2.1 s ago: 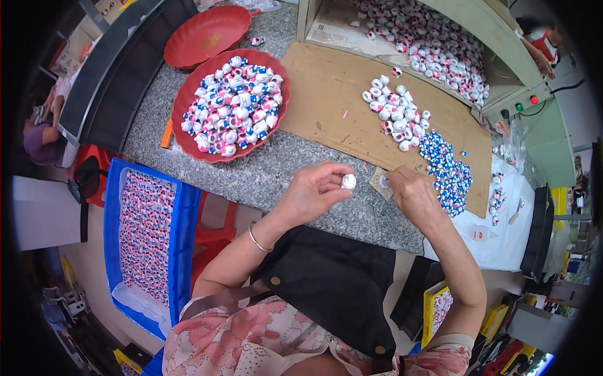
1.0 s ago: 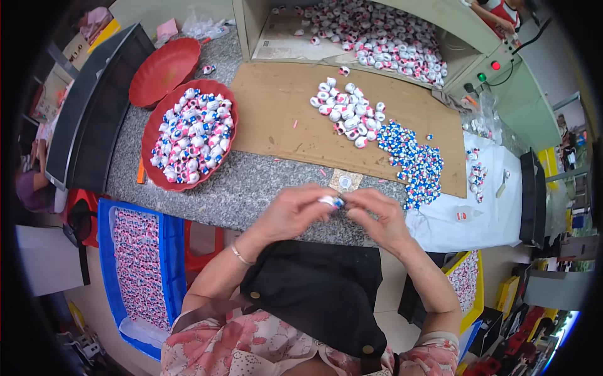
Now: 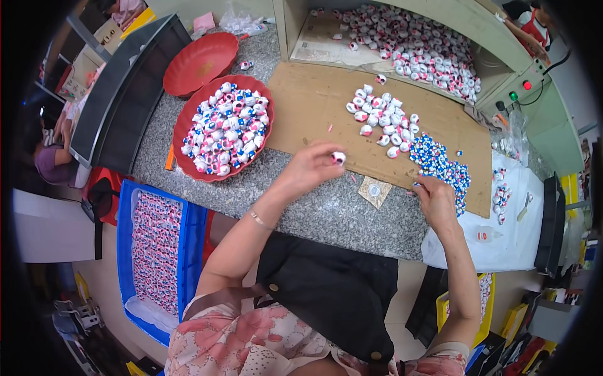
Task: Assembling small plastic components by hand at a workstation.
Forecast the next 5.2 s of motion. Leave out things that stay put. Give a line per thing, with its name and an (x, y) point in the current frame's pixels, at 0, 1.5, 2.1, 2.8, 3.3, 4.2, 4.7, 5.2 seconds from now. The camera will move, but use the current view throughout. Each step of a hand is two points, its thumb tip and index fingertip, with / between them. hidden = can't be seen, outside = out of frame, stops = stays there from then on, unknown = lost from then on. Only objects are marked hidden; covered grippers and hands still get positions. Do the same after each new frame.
white and pink plastic shell: (338, 158) (363, 214) hidden hidden hidden hidden hidden hidden
small blue plastic insert: (416, 184) (370, 214) hidden hidden hidden hidden hidden hidden
white and pink plastic shell: (393, 151) (393, 151) (393, 151) (331, 183) (339, 187) (355, 187) (368, 204) (367, 205)
small blue plastic insert: hidden hidden hidden hidden hidden (383, 189) (378, 207) (375, 206)
left hand: (342, 166)/(344, 151) (364, 211)/(375, 212) (367, 156)/(371, 146) (332, 193)/(337, 176) (342, 198)/(346, 180) (357, 197)/(361, 176) (367, 204)/(378, 198) (369, 206)/(381, 204)
right hand: (414, 189)/(416, 181) (369, 220)/(367, 211) (421, 180)/(421, 175) (417, 182)/(416, 176) (393, 195)/(389, 188) (386, 194)/(386, 186) (381, 209)/(380, 199) (378, 208)/(377, 200)

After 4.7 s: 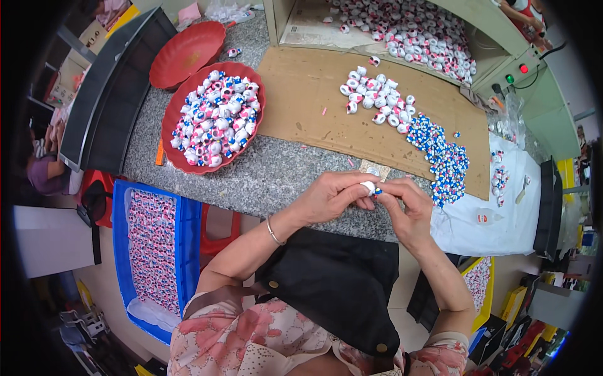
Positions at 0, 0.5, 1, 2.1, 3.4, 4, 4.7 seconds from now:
white and pink plastic shell: (367, 188) (366, 189) (244, 106) hidden hidden hidden hidden
small blue plastic insert: (378, 191) (375, 190) (250, 105) hidden hidden hidden hidden
white and pink plastic shell: (351, 107) (351, 107) (351, 107) (329, 172) (366, 199) hidden hidden
small blue plastic insert: hidden hidden hidden (385, 180) (372, 197) hidden hidden
left hand: (366, 189)/(377, 182) (368, 191)/(380, 187) (251, 117)/(248, 97) (329, 182)/(336, 163) (364, 196)/(375, 195) (293, 115)/(294, 99) (342, 150)/(346, 134)
right hand: (380, 193)/(379, 183) (378, 192)/(376, 184) (433, 210)/(427, 200) (392, 184)/(390, 178) (372, 202)/(369, 196) (437, 203)/(435, 193) (410, 200)/(409, 193)

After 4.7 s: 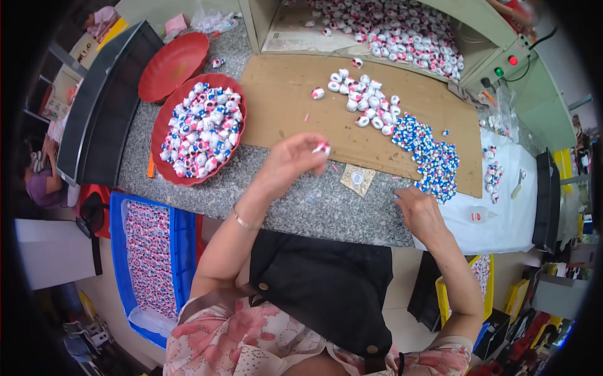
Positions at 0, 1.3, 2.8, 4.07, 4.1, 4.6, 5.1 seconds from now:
white and pink plastic shell: (322, 149) (320, 183) hidden hidden hidden hidden hidden
white and pink plastic shell: (318, 93) (318, 93) (318, 93) (318, 184) (315, 183) (312, 185) (326, 181)
small blue plastic insert: hidden hidden hidden (400, 181) (398, 183) (366, 181) (362, 175)
left hand: (325, 156)/(329, 139) (320, 194)/(327, 174) (234, 119)/(229, 99) (317, 191)/(327, 173) (316, 192)/(325, 172) (315, 194)/(320, 176) (330, 192)/(330, 173)
right hand: (399, 202)/(397, 195) (368, 179)/(365, 171) (424, 192)/(420, 183) (404, 188)/(402, 180) (402, 189)/(400, 180) (374, 185)/(370, 177) (371, 179)/(366, 173)

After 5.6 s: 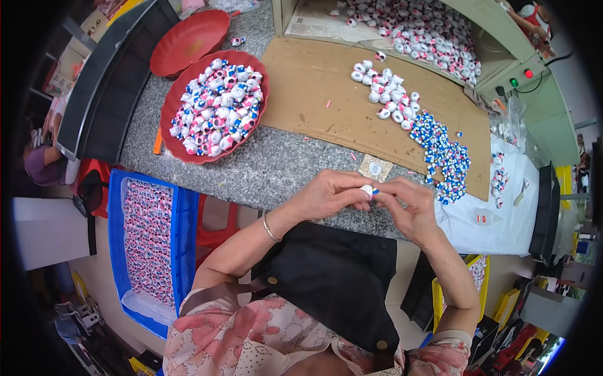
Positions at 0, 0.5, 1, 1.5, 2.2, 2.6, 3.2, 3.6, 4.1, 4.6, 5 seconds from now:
white and pink plastic shell: (367, 191) (286, 125) hidden hidden hidden hidden hidden hidden hidden hidden hidden
small blue plastic insert: (375, 192) (290, 120) hidden hidden hidden hidden hidden hidden hidden hidden hidden
white and pink plastic shell: hidden hidden hidden (327, 154) (342, 170) (345, 167) (365, 187) (333, 158) hidden hidden hidden
small blue plastic insert: hidden hidden hidden hidden (380, 169) (377, 167) (372, 188) (343, 158) hidden hidden hidden
white and pink plastic shell: (357, 76) (357, 76) (357, 76) (357, 76) (357, 76) (357, 76) (357, 76) (357, 76) (346, 101) (332, 131) (324, 167)
small blue plastic insert: hidden hidden hidden hidden hidden hidden hidden hidden hidden (422, 158) (378, 169)
left hand: (366, 195)/(377, 186) (289, 137)/(290, 115) (372, 100)/(374, 90) (326, 151)/(334, 145) (341, 182)/(345, 160) (346, 178)/(349, 160) (363, 190)/(374, 181) (329, 162)/(335, 150) (347, 81)/(349, 71) (334, 139)/(340, 127) (331, 182)/(335, 161)
right hand: (379, 192)/(375, 186) (423, 188)/(427, 179) (426, 188)/(425, 181) (421, 188)/(420, 180) (389, 176)/(385, 170) (386, 171)/(380, 163) (376, 189)/(373, 181) (402, 183)/(400, 176) (433, 173)/(427, 164) (424, 163)/(424, 158) (387, 174)/(382, 168)

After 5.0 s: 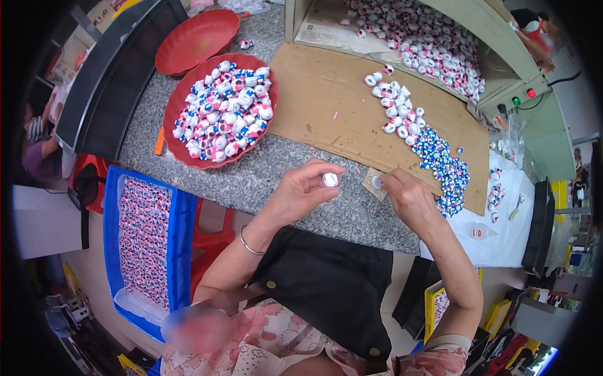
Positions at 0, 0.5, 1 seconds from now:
white and pink plastic shell: (330, 180) (352, 182) (373, 205)
small blue plastic insert: (381, 182) (383, 180) (379, 206)
left hand: (335, 194)/(339, 174) (354, 193)/(356, 174) (371, 206)/(380, 200)
right hand: (389, 187)/(385, 181) (390, 185)/(388, 179) (383, 209)/(381, 202)

